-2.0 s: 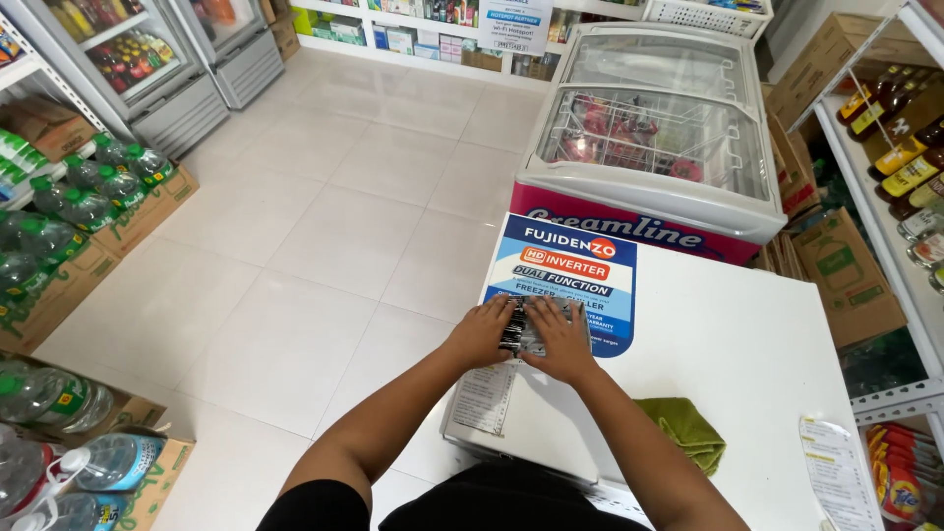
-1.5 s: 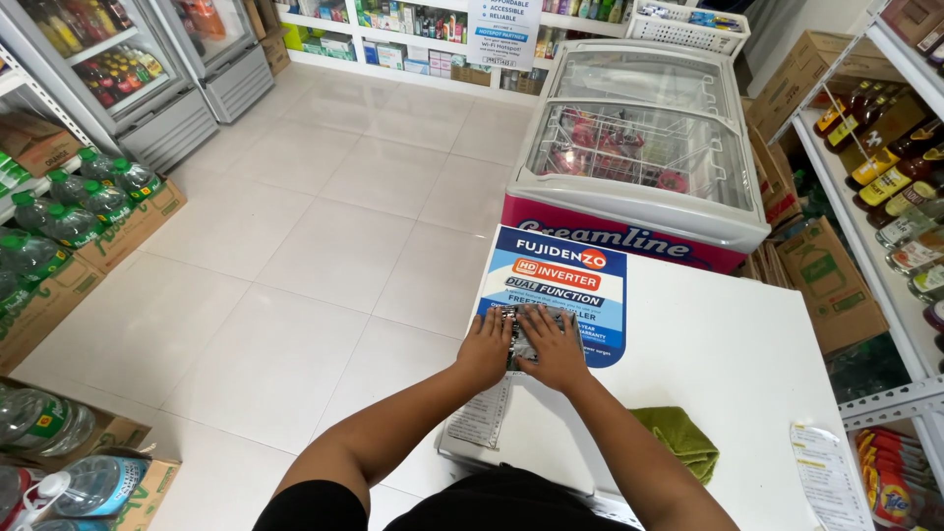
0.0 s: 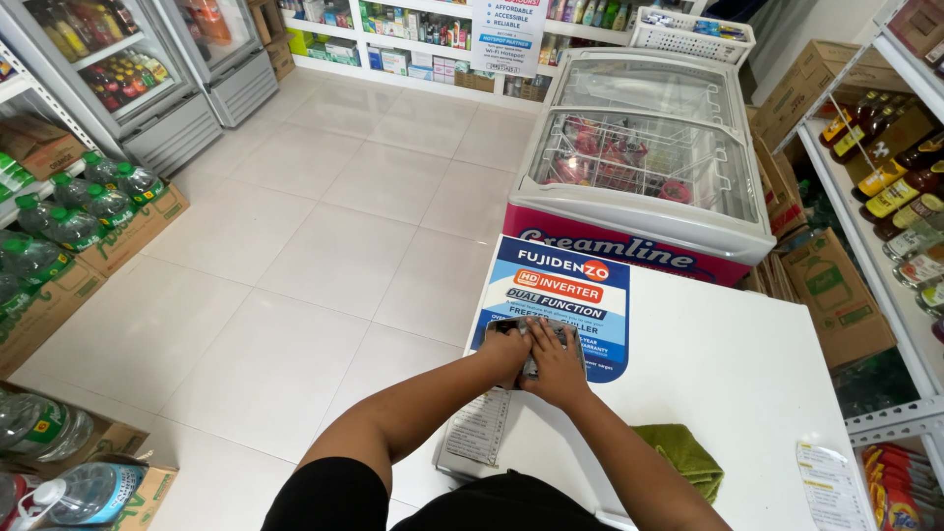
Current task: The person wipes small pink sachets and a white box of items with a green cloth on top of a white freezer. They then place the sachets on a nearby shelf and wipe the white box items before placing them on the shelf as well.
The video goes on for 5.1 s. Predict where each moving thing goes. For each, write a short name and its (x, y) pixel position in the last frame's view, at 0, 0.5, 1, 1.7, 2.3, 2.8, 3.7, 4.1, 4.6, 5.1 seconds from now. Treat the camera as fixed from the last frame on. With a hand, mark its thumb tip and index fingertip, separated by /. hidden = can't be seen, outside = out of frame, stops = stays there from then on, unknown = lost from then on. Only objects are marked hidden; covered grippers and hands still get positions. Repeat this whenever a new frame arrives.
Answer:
bunch of silver and green sachets: (510, 333) (507, 332) (506, 334) (506, 367) (504, 361) (506, 357) (494, 424) (489, 425) (562, 411) (669, 383)
single purple and silver sachet: hidden hidden hidden hidden hidden hidden (507, 327) (516, 330) (593, 427) (722, 412)
left hand: (506, 382)/(526, 342) (511, 369)/(525, 341) (514, 361)/(523, 344) (517, 352)/(524, 329) (513, 360)/(520, 332) (520, 368)/(516, 337) (515, 444)/(511, 407) (510, 431)/(508, 400) (580, 425)/(582, 390) (694, 394)/(672, 360)
right hand: (519, 380)/(523, 335) (521, 378)/(524, 333) (521, 378)/(525, 332) (515, 377)/(526, 333) (515, 379)/(526, 334) (511, 379)/(525, 336) (508, 338)/(510, 321) (524, 334)/(521, 320) (599, 394)/(579, 395) (714, 389)/(706, 393)

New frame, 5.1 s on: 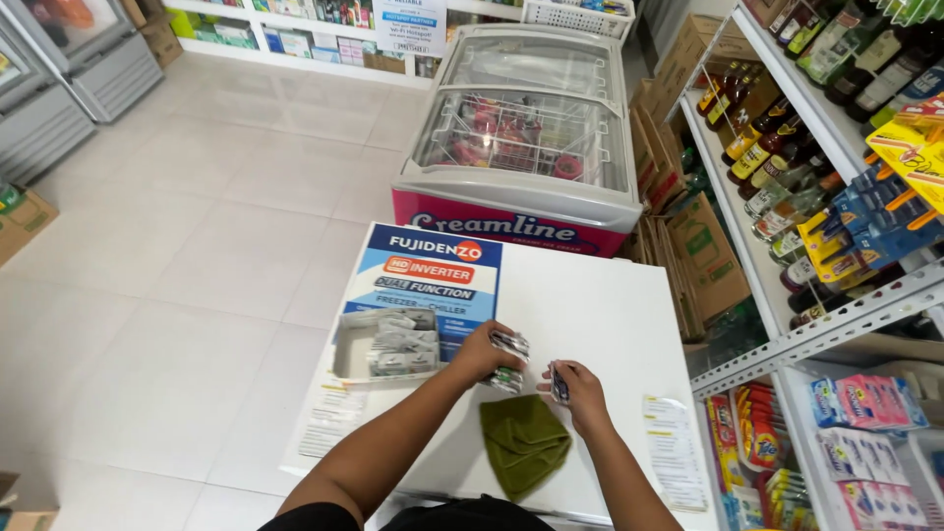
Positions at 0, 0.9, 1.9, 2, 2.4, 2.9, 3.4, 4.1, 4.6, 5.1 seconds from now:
green cloth: (524, 442) (524, 442) (524, 442) (524, 442) (507, 463) (467, 458) (476, 455) stops
bunch of silver and green sachets: (507, 361) (525, 331) (522, 352) (522, 352) (522, 352) (520, 368) (515, 359) (514, 359) (512, 357) (520, 360)
single purple and silver sachet: (559, 383) (556, 316) (562, 336) stops
left hand: (524, 370)/(511, 338) (545, 335)/(535, 298) (528, 359)/(502, 319) (534, 383)/(501, 336) (512, 431)/(485, 387) (454, 425)/(447, 413) (478, 442)/(470, 401) (522, 374)/(499, 359) (525, 379)/(500, 353) (534, 376)/(519, 354)
right hand: (554, 362)/(551, 366) (550, 319)/(551, 306) (572, 363)/(583, 343) (567, 377)/(583, 353) (529, 433)/(530, 415) (521, 400)/(526, 357) (514, 396)/(523, 340) (513, 386)/(517, 345) (516, 382)/(523, 342) (534, 381)/(533, 340)

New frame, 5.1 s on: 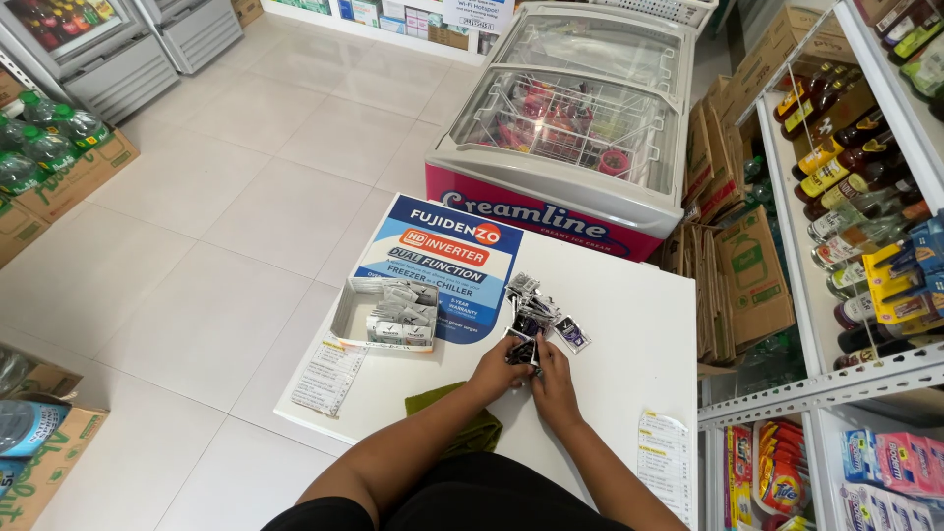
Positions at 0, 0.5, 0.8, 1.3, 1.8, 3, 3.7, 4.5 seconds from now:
bunch of silver and green sachets: (522, 351) (524, 363) (525, 381) (534, 413) (546, 425) (514, 413) (477, 406) (476, 412)
left hand: (533, 370)/(523, 345) (526, 365)/(525, 342) (526, 376)/(526, 356) (538, 380)/(544, 385) (560, 394)/(558, 395) (507, 448)/(539, 387) (465, 428)/(494, 385) (466, 432)/(495, 392)
right hand: (533, 375)/(539, 333) (537, 369)/(541, 343) (526, 389)/(538, 365) (534, 398)/(514, 398) (541, 406)/(531, 403) (511, 386)/(495, 377) (477, 385)/(468, 377) (469, 396)/(465, 377)

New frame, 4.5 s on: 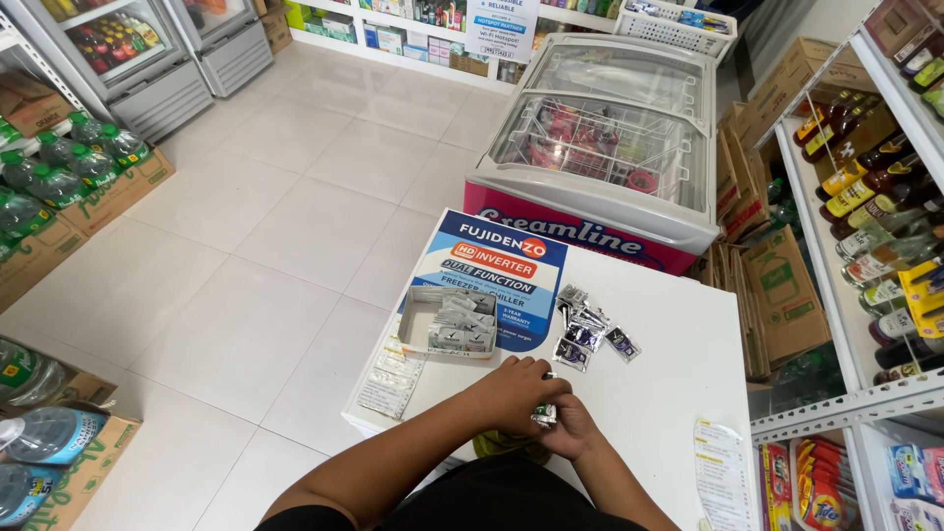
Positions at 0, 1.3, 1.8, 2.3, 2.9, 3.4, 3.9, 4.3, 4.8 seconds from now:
green cloth: (504, 442) (504, 442) (520, 434) (512, 427) (659, 426) (677, 403) (696, 426) (588, 398) (602, 387)
bunch of silver and green sachets: (544, 412) (546, 411) (604, 417) (587, 441) (646, 436) (705, 432) (673, 414) (645, 398) (642, 395)
left hand: (539, 430)/(566, 391) (542, 434)/(567, 385) (539, 460)/(558, 413) (518, 439)/(542, 423) (679, 454)/(684, 412) (704, 399)/(695, 373) (726, 435)/(723, 397) (606, 376)/(602, 360) (605, 399)/(618, 373)
right hand: (535, 397)/(527, 380) (547, 401)/(539, 385) (600, 415)/(596, 396) (581, 433)/(581, 424) (632, 415)/(630, 401) (694, 422)/(682, 406) (670, 416)/(667, 405) (641, 397)/(639, 384) (639, 379)/(633, 376)

